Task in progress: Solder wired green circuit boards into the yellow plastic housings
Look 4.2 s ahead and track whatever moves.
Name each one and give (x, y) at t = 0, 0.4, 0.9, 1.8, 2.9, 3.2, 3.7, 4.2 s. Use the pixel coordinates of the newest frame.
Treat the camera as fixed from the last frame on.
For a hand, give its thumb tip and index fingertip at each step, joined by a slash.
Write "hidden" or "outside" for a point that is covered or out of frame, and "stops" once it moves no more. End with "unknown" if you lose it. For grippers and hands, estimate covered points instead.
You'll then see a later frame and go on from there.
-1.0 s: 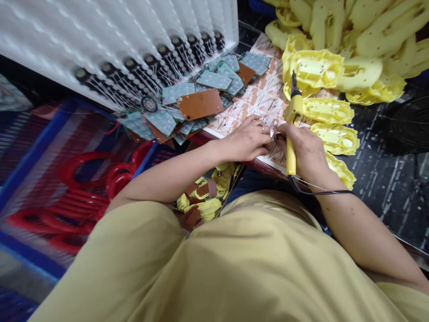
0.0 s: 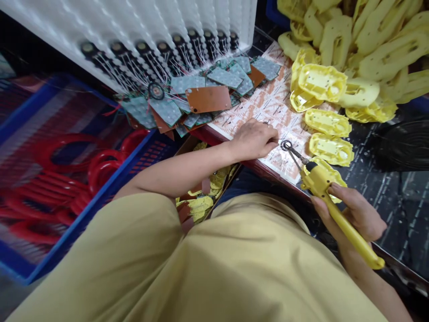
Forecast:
yellow soldering gun: (322, 170) (318, 190) (326, 190) (328, 190) (353, 200) (361, 202) (396, 238) (381, 247)
wired green circuit board: hidden hidden hidden hidden hidden (246, 156) (280, 150) hidden
small round black speaker: (286, 145) (286, 145) (286, 145) (286, 145) (286, 145) (286, 145) (295, 148) hidden
left hand: (273, 144)/(273, 146) (273, 144)/(273, 146) (271, 144)/(273, 146) (272, 144)/(273, 145) (275, 142)/(276, 141) (274, 135)/(273, 140) (309, 144)/(303, 148) (316, 170)/(315, 174)

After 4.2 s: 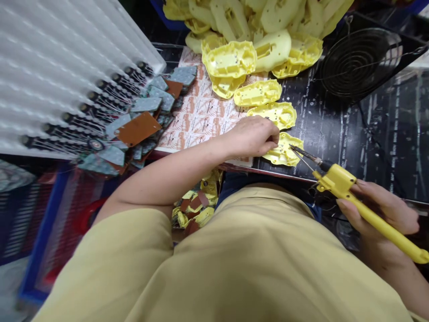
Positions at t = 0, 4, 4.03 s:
yellow soldering gun: (349, 192) (348, 196) (340, 199)
left hand: (267, 143)/(272, 147) (264, 152)/(265, 157) (264, 152)/(265, 157)
right hand: (332, 193)/(348, 183) (327, 202)/(345, 186) (325, 202)/(339, 189)

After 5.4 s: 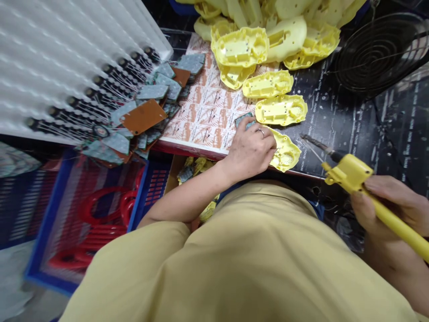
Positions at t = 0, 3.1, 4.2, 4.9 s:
yellow soldering gun: (362, 186) hidden (346, 100) (365, 108)
wired green circuit board: (244, 121) (254, 143) stops
wired brown-backed circuit board: (143, 117) (254, 124) (232, 122) (244, 140)
left hand: (271, 146)/(270, 149) (236, 108)/(242, 111) (264, 63)/(263, 72) (274, 116)/(279, 119)

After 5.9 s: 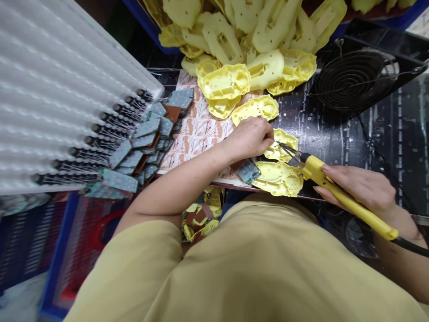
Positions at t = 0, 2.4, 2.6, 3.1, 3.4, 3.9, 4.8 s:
yellow soldering gun: (326, 181) (347, 183) (340, 178) (327, 183) (333, 178) (344, 167) (312, 153)
left hand: (265, 140)/(269, 143) (267, 143)/(269, 147) (267, 143)/(268, 147) (264, 143)/(267, 146) (265, 143)/(268, 146) (261, 134)/(261, 133) (121, 132)/(141, 127)
right hand: (315, 186)/(320, 171) (329, 187)/(339, 187) (330, 181)/(337, 173) (314, 186)/(323, 175) unknown

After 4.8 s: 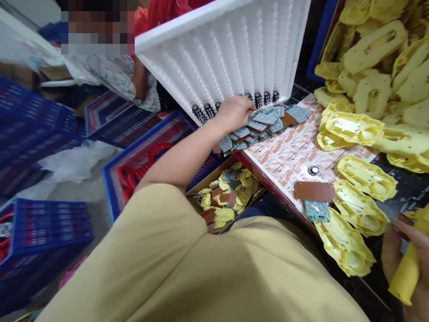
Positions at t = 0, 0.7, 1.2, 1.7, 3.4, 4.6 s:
yellow soldering gun: (414, 246) (423, 244) (424, 233) outside hidden (420, 272)
wired brown-backed circuit board: hidden (260, 68) (298, 132) (370, 214) (313, 187) (309, 190)
left hand: (252, 113)/(259, 116) (254, 68)/(258, 79) (289, 134)/(295, 130) (348, 170)/(338, 170) (361, 184)/(362, 186) (361, 185)/(362, 186)
right hand: (379, 224)/(405, 212) (383, 230)/(401, 215) (362, 223)/(388, 212) (381, 219)/(403, 219) unknown

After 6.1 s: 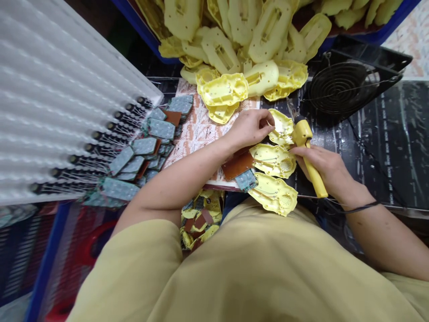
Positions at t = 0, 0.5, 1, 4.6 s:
yellow soldering gun: (306, 150) (341, 163) (327, 163) hidden
left hand: (270, 129)/(273, 128) (274, 128)/(278, 131) (276, 126)/(278, 130) (224, 200)/(224, 187)
right hand: (298, 155)/(287, 150) (328, 168)/(359, 144) (317, 166)/(326, 168) unknown

